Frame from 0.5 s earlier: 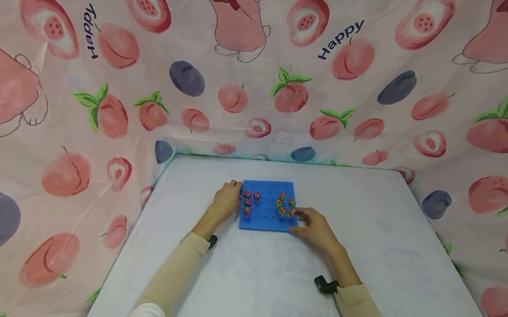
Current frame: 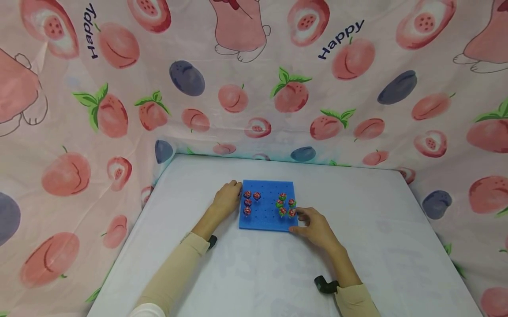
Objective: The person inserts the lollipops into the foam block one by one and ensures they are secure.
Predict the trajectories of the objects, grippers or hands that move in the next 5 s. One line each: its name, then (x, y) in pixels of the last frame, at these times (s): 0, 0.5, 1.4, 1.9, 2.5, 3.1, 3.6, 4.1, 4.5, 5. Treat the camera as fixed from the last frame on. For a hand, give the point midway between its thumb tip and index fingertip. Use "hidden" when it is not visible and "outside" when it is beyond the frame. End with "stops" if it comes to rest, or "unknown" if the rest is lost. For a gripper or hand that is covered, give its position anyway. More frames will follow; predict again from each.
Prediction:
purple-wrapped lollipop: hidden hidden (240, 182) (242, 180) (248, 182) (252, 183) (256, 187) (258, 191) (259, 196) (259, 199)
left hand: (242, 192) (241, 193) (240, 187) (245, 180) (252, 183) (258, 185) (261, 188) (263, 194) (264, 198) (263, 201)

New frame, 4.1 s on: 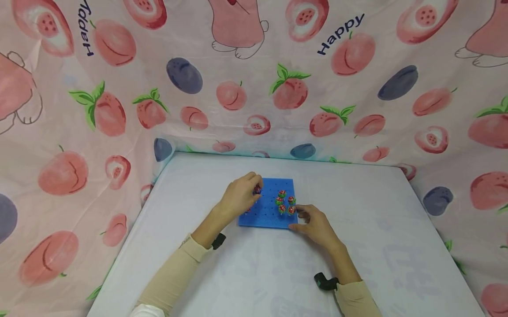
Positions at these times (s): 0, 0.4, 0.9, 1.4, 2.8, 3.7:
purple-wrapped lollipop: (257, 189) (259, 194) (258, 197) (258, 198) stops
left hand: (262, 192) (263, 196) (263, 199) (262, 200) stops

